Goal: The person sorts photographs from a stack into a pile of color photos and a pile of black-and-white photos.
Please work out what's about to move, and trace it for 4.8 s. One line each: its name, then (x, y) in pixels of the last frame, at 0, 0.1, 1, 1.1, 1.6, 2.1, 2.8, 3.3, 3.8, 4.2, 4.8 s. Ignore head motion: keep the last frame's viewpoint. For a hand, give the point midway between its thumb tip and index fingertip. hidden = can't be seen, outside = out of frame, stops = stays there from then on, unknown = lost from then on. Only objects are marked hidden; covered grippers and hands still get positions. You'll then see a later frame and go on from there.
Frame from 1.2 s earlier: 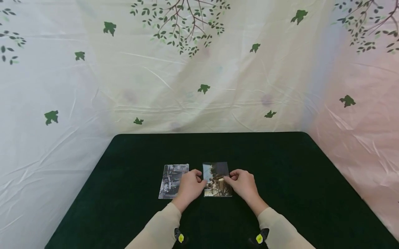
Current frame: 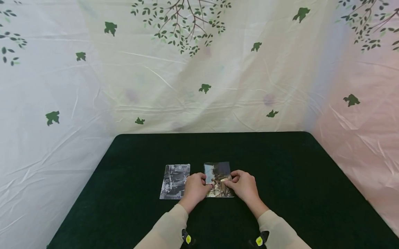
color photo of an outdoor scene with blue sky: (219, 180) (219, 179) (240, 175) (246, 175) (254, 176) stops
left hand: (210, 181) (210, 181) (228, 174) (235, 174) (245, 177) (243, 182) (243, 184) (235, 171) (201, 169) (201, 174) (207, 183)
right hand: (228, 178) (228, 178) (253, 169) (259, 170) (267, 172) (265, 176) (265, 177) (266, 174) (235, 176) (229, 180) (228, 183)

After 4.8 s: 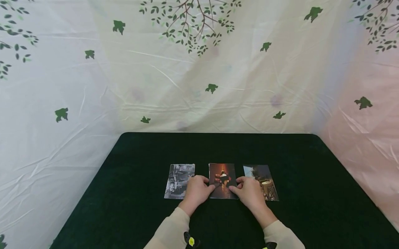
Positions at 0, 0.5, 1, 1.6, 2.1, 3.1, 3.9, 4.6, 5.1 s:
dark orange sunset photo with figures: (223, 181) (222, 182) (224, 181) (224, 180) (223, 179) (224, 176) (246, 176) (260, 181) (260, 182)
left hand: (213, 184) (213, 184) (213, 184) (213, 182) (212, 181) (209, 174) (234, 171) (250, 178) (249, 179)
right hand: (234, 184) (233, 184) (233, 183) (233, 182) (233, 181) (236, 176) (260, 174) (273, 180) (273, 181)

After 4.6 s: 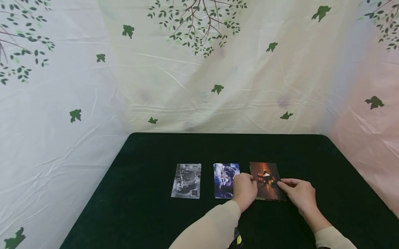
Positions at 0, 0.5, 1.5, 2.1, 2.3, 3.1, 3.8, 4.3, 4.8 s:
dark orange sunset photo with figures: (266, 181) (266, 182) (266, 183) (265, 180) (265, 180) (276, 176) stops
left hand: (256, 179) (256, 180) (256, 183) (256, 183) (256, 184) (216, 167) (211, 174) (213, 179) (217, 184)
right hand: (280, 181) (279, 182) (279, 183) (279, 184) (278, 183) (260, 178) (239, 178) (236, 181) (237, 183)

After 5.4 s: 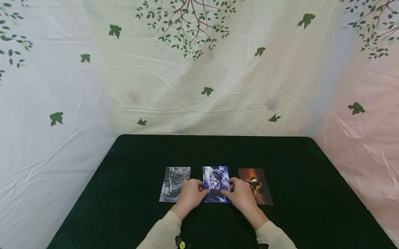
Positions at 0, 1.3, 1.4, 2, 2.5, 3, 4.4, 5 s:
blue and purple color photo: (216, 184) (217, 179) (217, 179) (244, 177) (251, 177) (253, 182) (253, 184) (255, 185)
left hand: (207, 187) (204, 177) (205, 176) (230, 175) (238, 175) (241, 180) (242, 184) (218, 165)
right hand: (225, 186) (230, 177) (231, 176) (257, 174) (264, 174) (265, 180) (264, 183) (260, 176)

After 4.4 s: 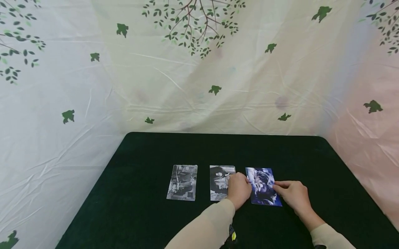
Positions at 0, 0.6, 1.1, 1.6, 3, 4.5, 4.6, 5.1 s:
black-and-white photo of a person in stripes: (222, 183) (222, 183) (222, 183) (224, 182) (226, 182) (199, 189) (194, 190) (185, 183)
left hand: (250, 186) (226, 166) (210, 178) (213, 184) (213, 183) (185, 184) (181, 183) (171, 180)
right hand: (274, 185) (270, 177) (236, 183) (234, 187) (234, 186) (211, 186) (205, 185) (195, 180)

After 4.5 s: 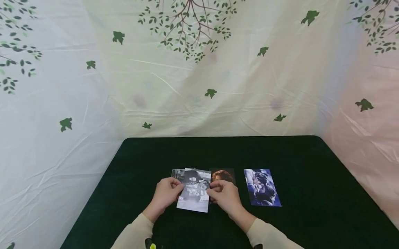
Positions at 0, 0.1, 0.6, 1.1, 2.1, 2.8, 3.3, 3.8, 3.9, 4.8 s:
black-and-white photo of a person in stripes: (195, 190) (189, 191) (180, 185) (182, 186) (183, 185) stops
left hand: (183, 186) (179, 186) (169, 183) (171, 185) (172, 185) (170, 183) (199, 181) (212, 186) (212, 187) (214, 189)
right hand: (209, 188) (203, 187) (193, 182) (195, 183) (194, 182) (197, 175) (238, 179) (235, 184) stops

